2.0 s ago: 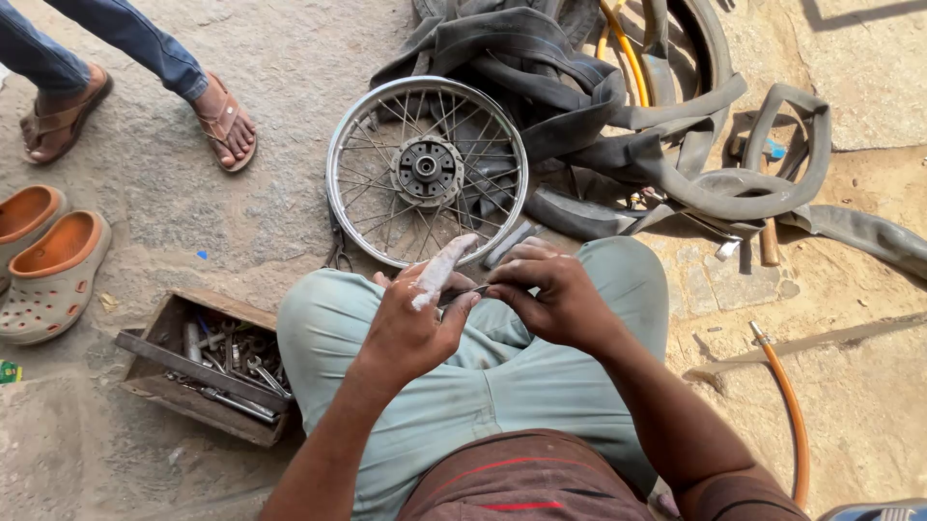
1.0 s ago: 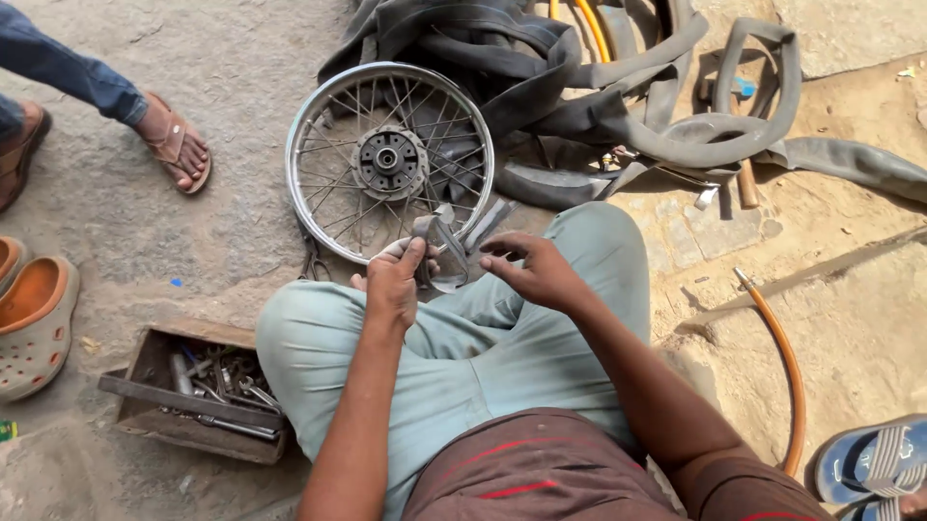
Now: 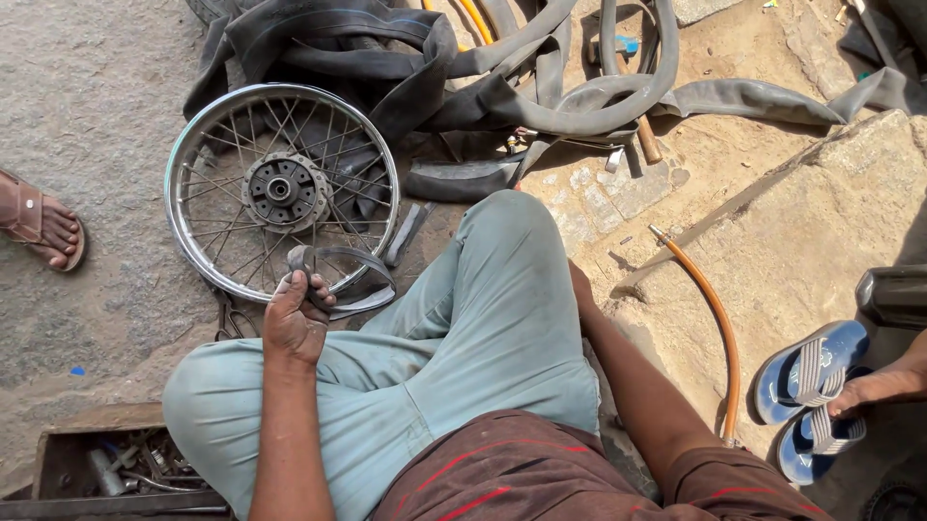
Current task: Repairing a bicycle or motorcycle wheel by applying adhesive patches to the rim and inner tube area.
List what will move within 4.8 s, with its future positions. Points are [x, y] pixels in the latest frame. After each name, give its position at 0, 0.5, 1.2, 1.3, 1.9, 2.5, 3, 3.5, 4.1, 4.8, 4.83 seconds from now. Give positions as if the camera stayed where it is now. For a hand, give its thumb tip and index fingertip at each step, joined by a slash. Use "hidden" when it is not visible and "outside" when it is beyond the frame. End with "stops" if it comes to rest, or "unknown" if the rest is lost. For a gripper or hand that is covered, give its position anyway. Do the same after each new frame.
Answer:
narrow grey rubber strip: [330, 268] [339, 270] [386, 247] [379, 250] [403, 247] [414, 282] [422, 285] [427, 284] [411, 294] [412, 284] [411, 282]
wooden block: hidden [583, 223] [389, 262] [384, 256] [409, 265] [401, 281] [432, 286] [402, 290] [435, 294] [438, 284] [436, 282]
short piece of black inner tube: [456, 181] [456, 181] [456, 181] [456, 181] [456, 181] [456, 181] [456, 181] [456, 181] [456, 181] [469, 213] [465, 203]
left hand: [297, 272]/[304, 275] [308, 261]/[315, 261] [375, 260]/[374, 245] [381, 264]/[367, 249] [400, 264]/[391, 259] [419, 311]/[405, 265] [426, 311]/[418, 271] [431, 314]/[418, 282] [421, 318]/[410, 280] [421, 309]/[413, 275] [420, 308]/[412, 275]
right hand: [549, 268]/[551, 258] [582, 251]/[627, 229] [447, 288]/[433, 247] [439, 286]/[427, 243] [466, 292]/[448, 252] [416, 306]/[413, 267] [423, 271]/[414, 270] [419, 309]/[417, 286] [422, 211]/[430, 246] [484, 183]/[492, 180] [482, 181]/[492, 179]

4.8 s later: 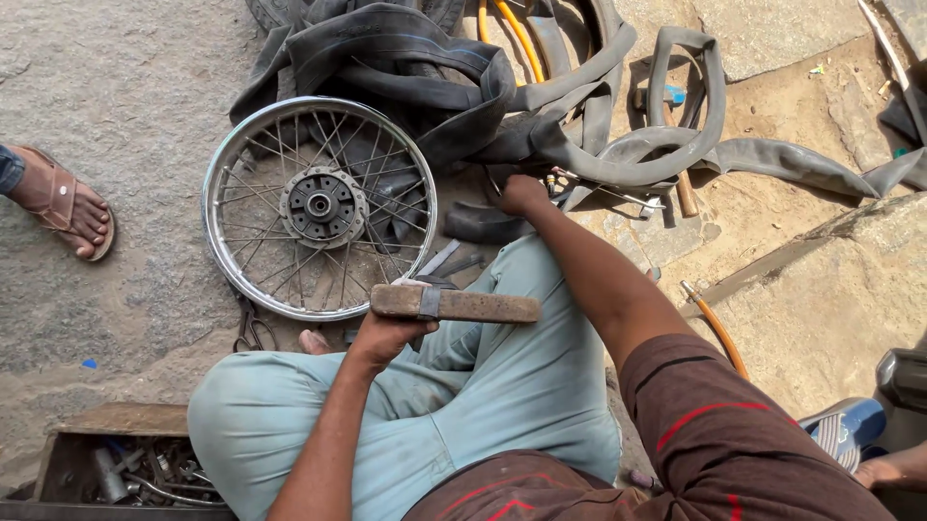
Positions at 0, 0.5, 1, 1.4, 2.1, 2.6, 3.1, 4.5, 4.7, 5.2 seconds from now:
narrow grey rubber strip: [429, 302] [415, 298] [442, 285] [438, 281] [472, 275] [431, 271] [426, 292] [430, 274] [429, 278] [425, 270]
wooden block: [455, 305] [441, 291] [471, 277] [466, 273] [496, 262] [458, 262] [458, 282] [465, 266] stops
long metal file with handle: hidden hidden [578, 194] [544, 182] [569, 192] [494, 296] [485, 331] [481, 335] [641, 280] [487, 309]
left hand: [436, 331]/[431, 295] [428, 318]/[424, 297] [448, 313]/[441, 290] [448, 306]/[443, 284] [481, 295]/[474, 272] [441, 300]/[430, 278] [438, 306]/[426, 282] [439, 299]/[432, 277] stops
right hand: [502, 202]/[510, 201] [510, 208]/[515, 206] [507, 199]/[508, 194] [576, 201]/[583, 194] [565, 250]/[554, 242] [530, 368]/[528, 320] [515, 381]/[499, 338] [519, 391]/[504, 348] [563, 376]/[582, 334] [528, 360]/[525, 333]

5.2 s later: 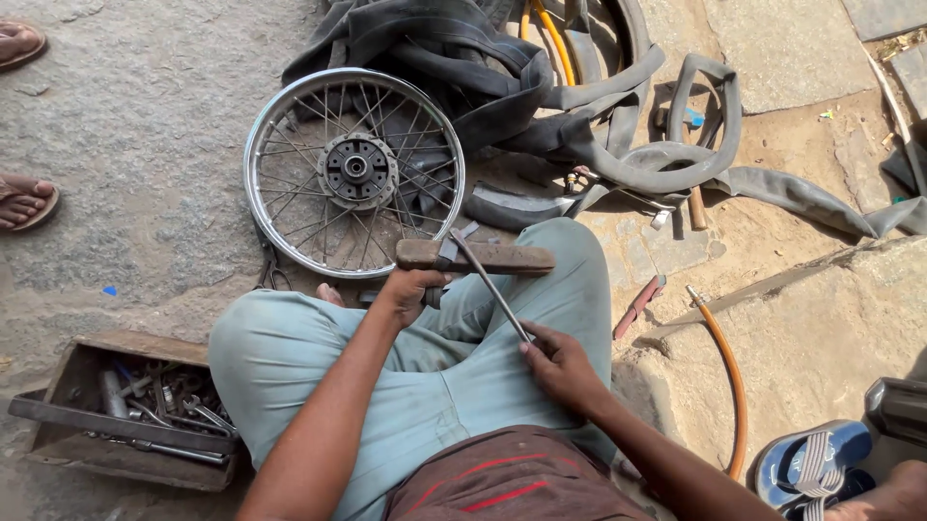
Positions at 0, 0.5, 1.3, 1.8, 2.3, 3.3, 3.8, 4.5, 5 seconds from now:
narrow grey rubber strip: [446, 255] [419, 226] [406, 202] [377, 190] [342, 177] [346, 237] [385, 221] [419, 206] [373, 263]
wooden block: [475, 258] [491, 179] [439, 265] stops
long metal file with handle: [500, 300] [491, 163] [492, 171] stops
yellow and red glue tube: hidden hidden hidden [596, 298] [596, 292] [399, 265] [205, 328] [249, 332] [185, 306]
large metal scissors: [271, 269] [271, 269] [271, 269] [271, 269] [271, 269] [271, 269] [271, 269] [287, 243] [323, 267]
left hand: [449, 282]/[450, 262] [406, 244]/[399, 207] [385, 211]/[393, 213] unknown
right hand: [537, 348]/[537, 323] [518, 216]/[533, 188] [594, 232]/[584, 226] [654, 309]/[655, 312] [570, 309]/[577, 299] [440, 266]/[438, 249] [241, 265]/[257, 268] [278, 234]/[282, 221] [316, 257]/[315, 257]

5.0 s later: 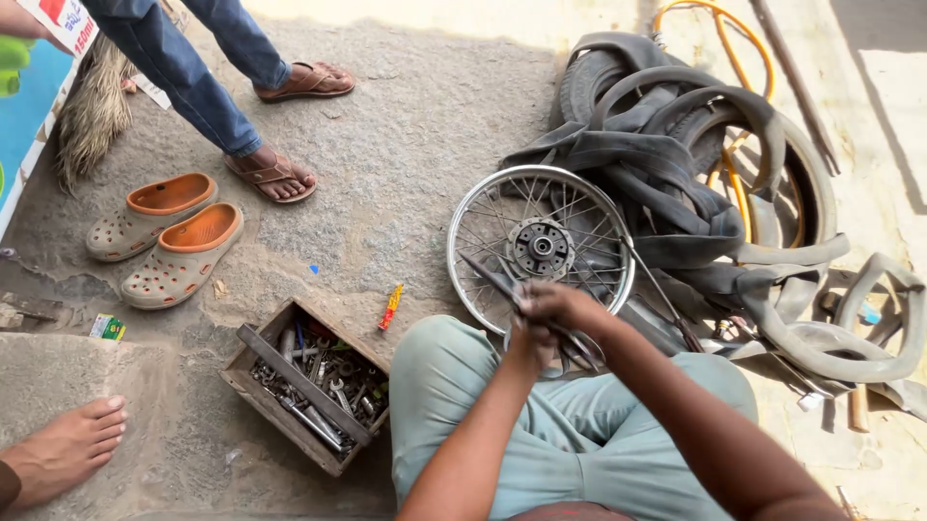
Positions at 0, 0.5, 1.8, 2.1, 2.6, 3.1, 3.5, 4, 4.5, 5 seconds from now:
narrow grey rubber strip: [539, 326] [514, 295] [556, 275] [560, 279] [554, 281] [526, 307] [542, 306] [614, 343] [641, 389] [610, 390]
wooden block: [605, 351] [605, 351] [605, 351] [605, 351] [605, 351] [605, 351] [574, 354] [636, 347] [661, 385] [622, 383]
large metal scissors: [533, 313] [559, 397] [625, 358] [627, 363] [649, 363] [648, 301] [680, 330] stops
left hand: [491, 307]/[506, 310] [517, 299]/[520, 302] [569, 301]/[562, 264] [574, 307]/[569, 269] [564, 308]/[557, 267] [532, 313]/[523, 275] [548, 311]/[547, 289] [606, 351]/[596, 357] [630, 402]/[617, 365] [599, 418]/[605, 382]
right hand: [521, 302]/[515, 301] [582, 435]/[576, 418] [557, 410]/[600, 387] [562, 401]/[594, 406] [598, 362]/[597, 371] [634, 332]/[635, 321] [572, 352]/[570, 347] [629, 381]/[628, 341] [654, 416]/[648, 367] [626, 413]/[618, 376]

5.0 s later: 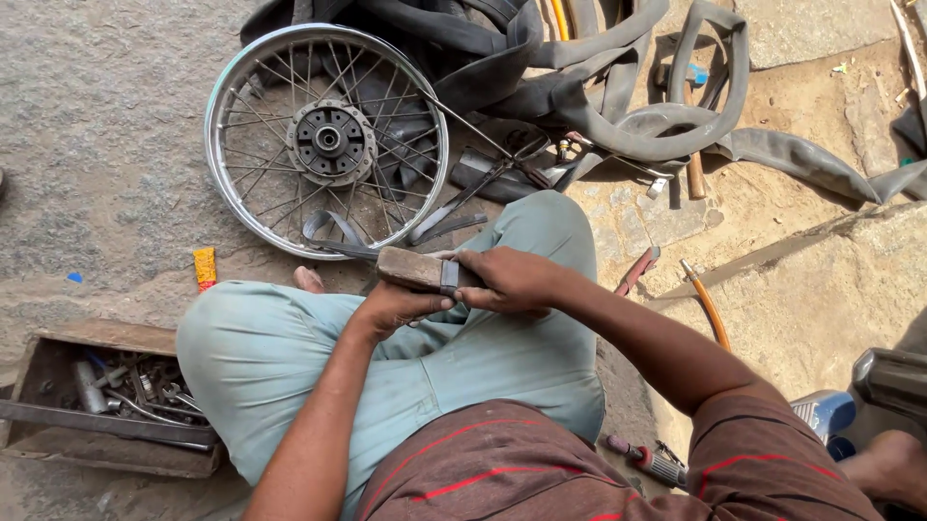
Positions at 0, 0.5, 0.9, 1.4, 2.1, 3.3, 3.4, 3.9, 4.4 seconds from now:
narrow grey rubber strip: [449, 275] [426, 244] [425, 248] [429, 248] [426, 242] [420, 248] [419, 245] [419, 235] [392, 219]
wooden block: [435, 274] [408, 225] [393, 263] [403, 280] [410, 272] [414, 276] [415, 274] [417, 276] [381, 273]
long metal file with handle: [488, 140] [454, 118] [576, 85] [509, 278] [468, 294] [456, 300] [454, 311] [504, 477] [429, 472]
left hand: [449, 306]/[451, 265] [434, 269]/[428, 256] [434, 274]/[426, 254] [436, 276]/[429, 257] [433, 269]/[426, 249] [427, 273]/[419, 255] [424, 270]/[418, 257] [424, 259]/[417, 253] [393, 241]/[384, 223]
right hand: [461, 295]/[450, 259] [472, 141]/[474, 132] [576, 151]/[576, 107] [510, 311]/[501, 276] [519, 323]/[508, 284] [487, 339]/[471, 301] [493, 316]/[484, 281] [623, 107]/[562, 68] [446, 261]/[442, 214]

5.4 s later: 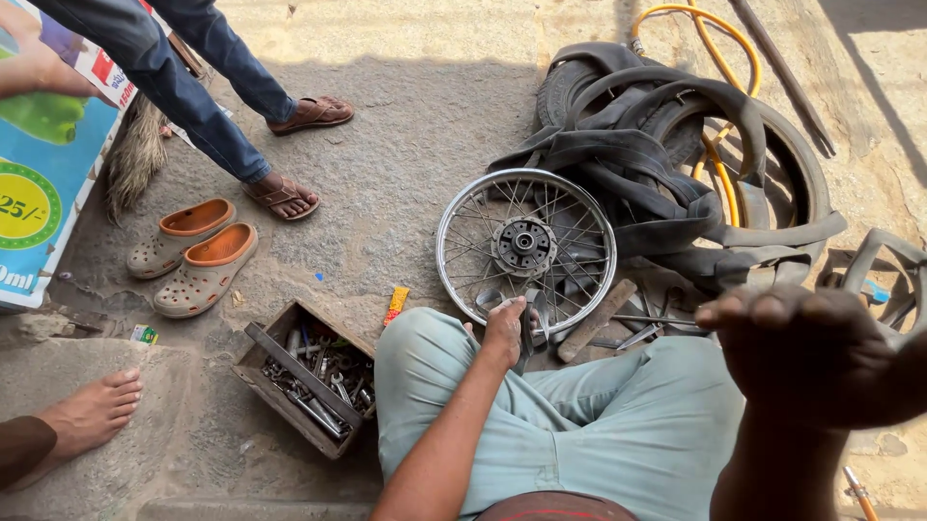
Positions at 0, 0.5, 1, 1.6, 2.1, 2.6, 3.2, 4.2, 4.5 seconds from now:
narrow grey rubber strip: [527, 316] [539, 302] [559, 323] [540, 338] [570, 334] [568, 334] [741, 289] [556, 324] [572, 320]
left hand: [521, 299]/[528, 304] [533, 303]/[538, 299] [553, 322]/[559, 324] [547, 320]/[550, 330] [566, 325]/[567, 330] [522, 315]/[539, 304] [355, 246]/[356, 241] [497, 288]/[494, 272] [522, 308]/[518, 308]
right hand: [918, 311]/[787, 294] [576, 294]/[555, 294] [569, 307]/[565, 305] [739, 252]/[743, 225] [576, 337]/[561, 297] [620, 342]/[610, 348] [824, 306]/[806, 318] [637, 355]/[625, 370] [620, 346]/[622, 360]

